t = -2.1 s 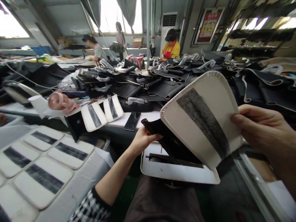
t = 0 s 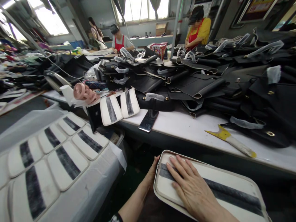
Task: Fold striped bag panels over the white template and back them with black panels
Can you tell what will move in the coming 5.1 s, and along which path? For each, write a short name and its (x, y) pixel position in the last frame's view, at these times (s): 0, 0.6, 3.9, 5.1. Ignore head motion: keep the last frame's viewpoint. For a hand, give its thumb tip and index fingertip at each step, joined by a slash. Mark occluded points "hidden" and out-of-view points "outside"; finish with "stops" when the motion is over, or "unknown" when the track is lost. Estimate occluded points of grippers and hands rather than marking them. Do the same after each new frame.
white striped panel with black back: (210, 190) (210, 192) (203, 183) (199, 183)
black leather bag body: (180, 208) (177, 212) (208, 216) (207, 221)
left hand: (158, 155)/(171, 155) (159, 159)/(167, 156) outside/(272, 214) outside/(272, 212)
right hand: (175, 180)/(167, 164) (171, 179)/(167, 161) (276, 202)/(246, 186) outside/(268, 210)

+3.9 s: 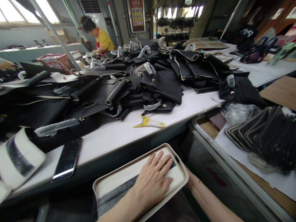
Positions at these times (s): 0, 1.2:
right hand: (175, 150)/(164, 152) (179, 165)/(176, 158)

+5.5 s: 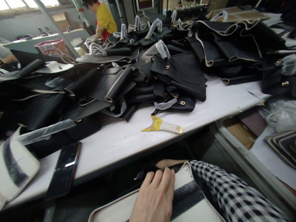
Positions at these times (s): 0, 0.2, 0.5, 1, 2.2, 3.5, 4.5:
white striped panel with black back: (175, 204) (158, 216) outside outside outside outside outside
black leather bag body: (139, 182) (136, 182) outside outside outside outside outside
left hand: (171, 194)/(174, 172) (171, 205)/(173, 172) (168, 209)/(172, 185) (115, 211)/(122, 202) (109, 202)/(119, 203) outside/(108, 205) (111, 199)/(122, 200)

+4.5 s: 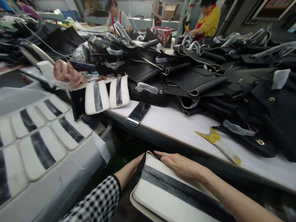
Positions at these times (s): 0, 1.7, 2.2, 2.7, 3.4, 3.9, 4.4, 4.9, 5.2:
white striped panel with black back: (176, 191) (180, 196) (183, 195) (175, 189) (183, 194) (183, 194) stops
black leather bag body: (140, 173) (187, 184) (189, 179) (183, 173) (187, 173) outside outside outside outside
left hand: (158, 154)/(158, 161) outside outside outside outside outside/(181, 220) (153, 208)/(150, 211) (140, 200)/(140, 203) (140, 199)/(137, 197)

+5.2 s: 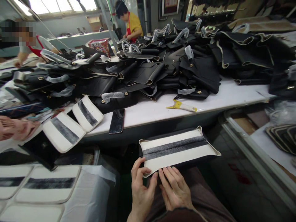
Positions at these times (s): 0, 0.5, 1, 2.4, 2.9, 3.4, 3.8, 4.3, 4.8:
white striped panel with black back: (176, 149) (174, 148) (179, 146) (186, 151) (185, 151) (186, 150) (186, 150) (187, 149) (184, 150)
black leather bag body: (187, 165) (187, 164) (201, 161) (195, 162) (194, 164) (194, 163) (194, 163) (191, 162) (192, 164)
yellow scraper tool: (181, 106) (181, 106) (181, 106) hidden hidden (236, 174) (227, 171) (222, 170) (215, 167)
left hand: (152, 174)/(150, 174) (152, 166)/(157, 152) (165, 170)/(172, 141) (240, 160)/(230, 154) (243, 153)/(223, 153) unknown

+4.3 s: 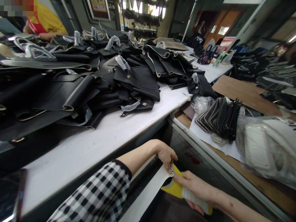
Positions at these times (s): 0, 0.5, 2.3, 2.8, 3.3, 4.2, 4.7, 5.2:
white striped panel with black back: (146, 185) (143, 189) (138, 189) (139, 188) (139, 189) (141, 187) (142, 186) (138, 197)
black leather bag body: (154, 205) (155, 208) (164, 193) (167, 189) (167, 190) (169, 188) (168, 189) (162, 206)
yellow scraper tool: (183, 189) (175, 189) hidden hidden (167, 145) (158, 144) (159, 147) (162, 157)
left hand: (168, 176)/(178, 160) (164, 172)/(178, 164) (150, 152)/(151, 150) (151, 150)/(150, 142) (154, 154)/(152, 144) (155, 152)/(154, 149) (153, 152)/(152, 155) (152, 148)/(153, 155)
right hand: (173, 176)/(175, 190) (167, 173)/(170, 190) unknown

